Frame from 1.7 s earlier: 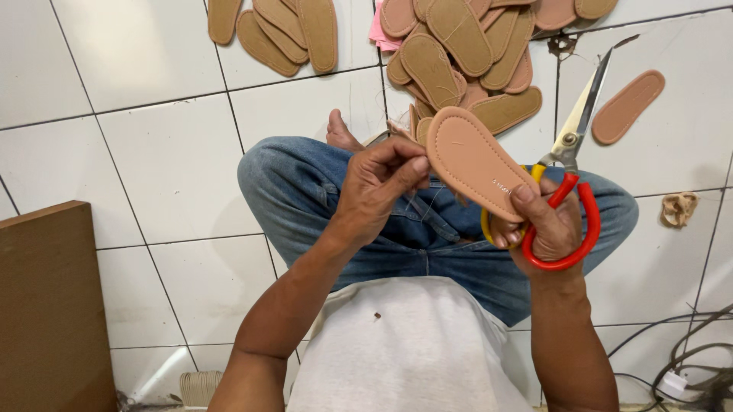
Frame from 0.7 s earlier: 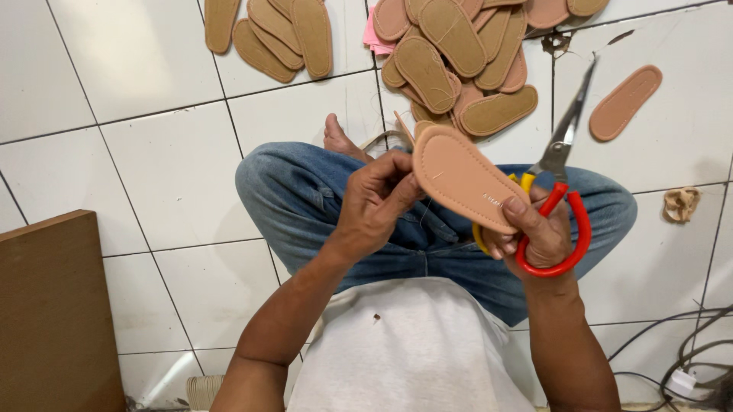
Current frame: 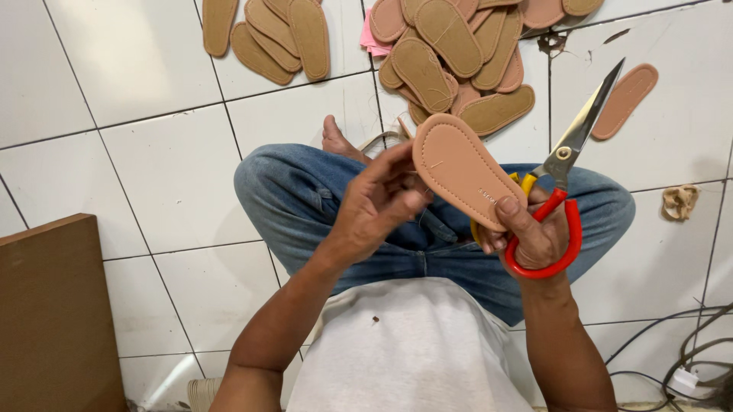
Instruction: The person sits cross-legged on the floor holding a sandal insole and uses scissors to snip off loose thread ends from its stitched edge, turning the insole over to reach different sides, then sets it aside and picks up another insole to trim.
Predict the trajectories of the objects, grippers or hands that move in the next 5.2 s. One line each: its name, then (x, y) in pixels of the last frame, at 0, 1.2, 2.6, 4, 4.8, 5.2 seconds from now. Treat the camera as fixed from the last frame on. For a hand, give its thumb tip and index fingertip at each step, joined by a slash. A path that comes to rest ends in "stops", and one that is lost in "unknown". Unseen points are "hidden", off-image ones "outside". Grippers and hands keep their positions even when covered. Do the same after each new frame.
scissors with red and yellow handles: (560, 162) (479, 227) (497, 110) (471, 235) stops
pink and tan sandal insole: (466, 171) (429, 180) (414, 110) (284, 65) stops
pink and tan sandal insole: hidden (392, 229) (372, 212) (452, 144) (455, 148) (451, 143)
left hand: (419, 193)/(422, 156) (422, 178)/(420, 180) (369, 161)/(379, 163) (388, 127)/(415, 130) stops
right hand: (506, 200)/(498, 207) (535, 240)/(477, 266) (431, 157)/(435, 163) (525, 251)/(457, 283) (527, 248)/(486, 273) (521, 250)/(471, 272)

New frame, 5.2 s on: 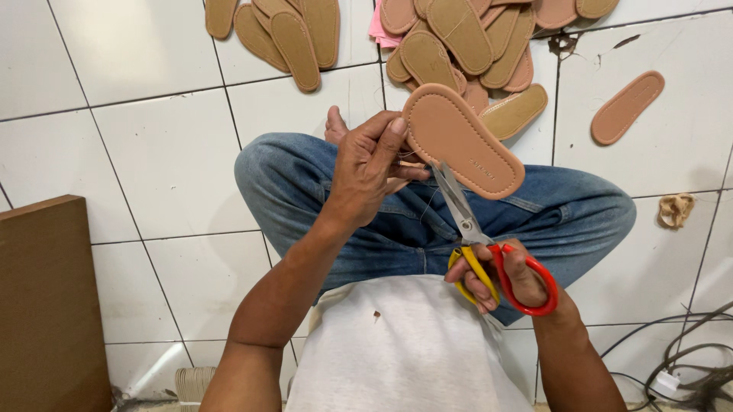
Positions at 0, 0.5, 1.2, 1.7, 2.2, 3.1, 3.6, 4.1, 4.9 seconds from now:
scissors with red and yellow handles: (472, 232) (472, 231) (473, 230) (563, 181) (572, 156) (493, 220) (533, 185) (501, 167) (476, 197)
pink and tan sandal insole: (462, 141) (466, 145) (474, 153) (483, 165) (490, 158) (448, 160) (454, 169) (421, 161) (425, 185)
pink and tan sandal insole: hidden hidden hidden hidden hidden (403, 219) (387, 197) (385, 213) (384, 221)
left hand: (397, 122)/(422, 125) (400, 125)/(426, 129) (408, 134)/(433, 135) (417, 144)/(444, 143) (452, 186)/(461, 181) (445, 156)/(446, 164) (395, 138)/(404, 143) (385, 147)/(403, 138) (405, 160)/(418, 147)
right hand: (526, 252)/(472, 272) (526, 255)/(471, 271) (525, 249)/(489, 270) (513, 206)/(514, 213) (534, 191)/(517, 204) (538, 246)/(476, 254) (484, 212)/(488, 207) (463, 204)/(469, 199) (442, 228)/(450, 221)

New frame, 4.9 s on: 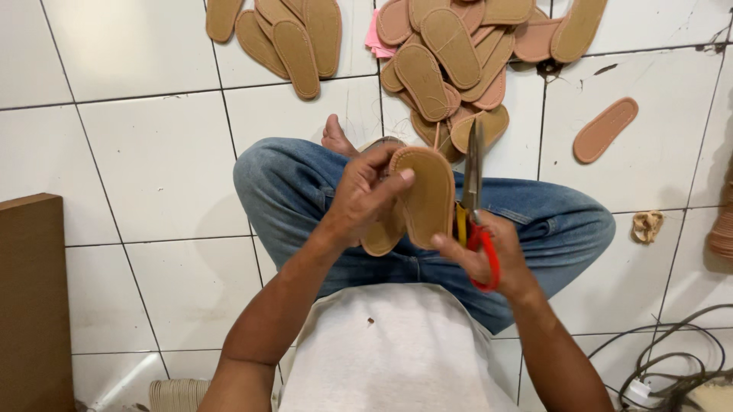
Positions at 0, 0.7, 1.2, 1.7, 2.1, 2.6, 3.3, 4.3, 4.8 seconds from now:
scissors with red and yellow handles: (470, 208) (465, 188) (572, 169) (561, 216) (499, 264) (496, 257) (494, 264) (482, 262) (481, 258)
pink and tan sandal insole: (424, 195) (358, 36) stops
pink and tan sandal insole: (383, 229) (418, 191) (481, 196) (454, 152) (440, 133) (439, 133) (444, 145) (450, 153) (458, 165)
left hand: (405, 170)/(417, 158) (371, 135)/(419, 140) (425, 182)/(452, 183) (392, 124)/(423, 135) (371, 119)/(402, 129) (368, 124)/(398, 131) (375, 131)/(404, 135) (383, 135)/(412, 140) (394, 143)/(425, 141)
right hand: (437, 237)/(443, 230) (441, 205)/(458, 194) (512, 183)/(528, 171) (535, 233)/(528, 219) (548, 283)/(481, 306) (540, 282)/(478, 301) (549, 286)/(478, 312) (531, 288)/(467, 304) (531, 281)/(466, 306)

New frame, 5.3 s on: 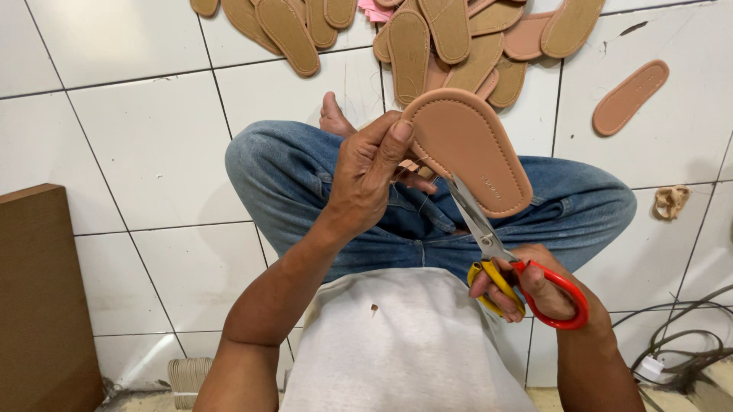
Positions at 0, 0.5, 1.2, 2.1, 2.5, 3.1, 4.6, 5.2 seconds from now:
scissors with red and yellow handles: (491, 245) (488, 246) (488, 248) (478, 240) (477, 238) (552, 184) (497, 234) (500, 235)
pink and tan sandal insole: (466, 150) (464, 152) (464, 159) (472, 160) (473, 162) (476, 159) (437, 145) (433, 152)
left hand: (400, 125)/(432, 127) (399, 125)/(431, 126) (403, 133)/(432, 138) (402, 133)/(437, 136) (407, 136)/(436, 146) (432, 161)/(450, 159) (429, 145)/(426, 159) (428, 148)/(423, 161)
right hand: (544, 266)/(479, 294) (539, 270)/(476, 294) (544, 270)/(476, 297) (538, 263)/(466, 291) (533, 259)/(467, 290) (506, 204)/(497, 219) (531, 257)/(485, 272) (534, 258)/(490, 278)

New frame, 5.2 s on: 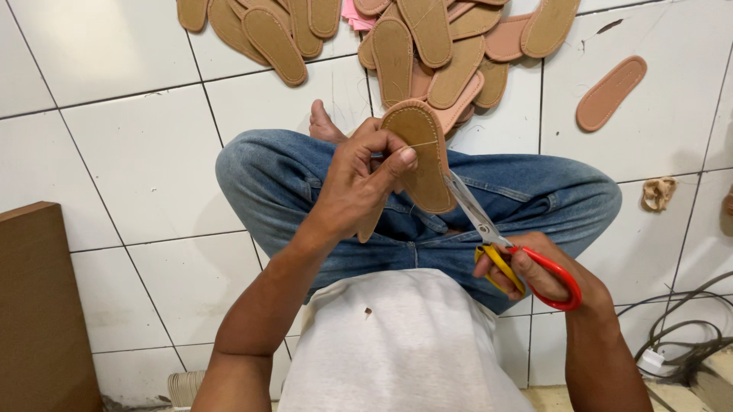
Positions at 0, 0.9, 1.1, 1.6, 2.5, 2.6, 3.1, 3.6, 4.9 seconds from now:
scissors with red and yellow handles: (490, 233) (490, 232) (482, 225) (495, 213) (507, 227) (504, 228) (519, 227) (498, 153) (445, 169)
pink and tan sandal insole: (419, 156) (419, 159) (422, 163) (409, 128) (429, 180) (430, 182) (429, 185) (433, 180) (270, 21)
pink and tan sandal insole: (370, 219) (371, 218) (373, 220) (377, 199) (390, 233) (389, 235) (390, 238) (398, 236) (401, 172)
pink and tan sandal insole: hidden hidden hidden (412, 181) (427, 150) (427, 150) (427, 150) (427, 150) (407, 153)
left hand: (413, 152)/(410, 165) (412, 156)/(406, 169) (418, 160)/(412, 171) (379, 126)/(385, 136) (416, 189)/(426, 176) (418, 193)/(428, 177) (417, 196)/(427, 180) (428, 193)/(433, 176) (363, 105)/(393, 118)
right hand: (523, 254)/(483, 276) (516, 253)/(479, 271) (528, 245)/(476, 269) (492, 233)/(464, 232) (575, 252)/(490, 269) (570, 252)/(487, 275) (575, 255)/(496, 264) (453, 176)/(481, 158) (422, 186)/(443, 167)

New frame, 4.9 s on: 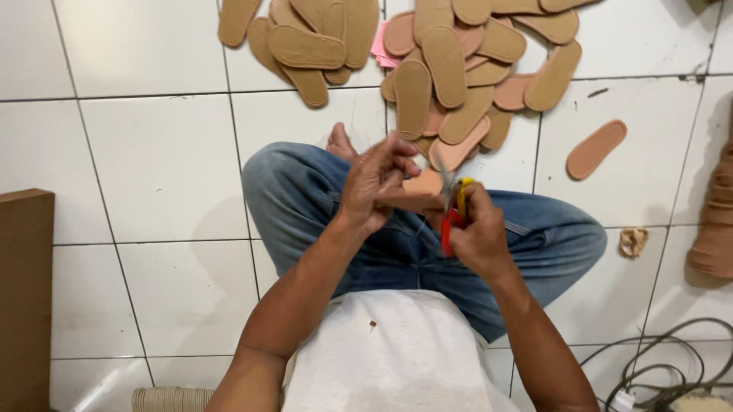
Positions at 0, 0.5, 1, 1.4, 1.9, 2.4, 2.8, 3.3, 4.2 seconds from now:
scissors with red and yellow handles: (451, 200) (539, 166) (467, 257) (470, 256) (466, 255) (468, 257) (465, 255) (464, 253) (547, 216)
pink and tan sandal insole: (410, 199) (466, 188) (455, 174) (456, 175) (457, 175) (457, 177) (459, 179) (466, 183) (467, 189)
pink and tan sandal insole: (421, 182) (434, 231) (410, 219) (406, 217) (415, 223) (414, 225) (417, 227) stops
left hand: (386, 134)/(411, 149) (418, 173)/(433, 191) (405, 151)/(430, 163) (407, 152)/(428, 172) (404, 153)/(428, 168) (407, 155)/(430, 173) (407, 158)/(430, 173) (412, 161)/(438, 178) (417, 167)/(442, 179)
right hand: (429, 214)/(450, 199) (496, 204)/(512, 187) (529, 281)/(467, 297) (531, 277)/(477, 297) (527, 277)/(476, 289) (529, 281)/(477, 292) (530, 282)/(476, 288) (529, 276)/(477, 290) (507, 241)/(501, 233)

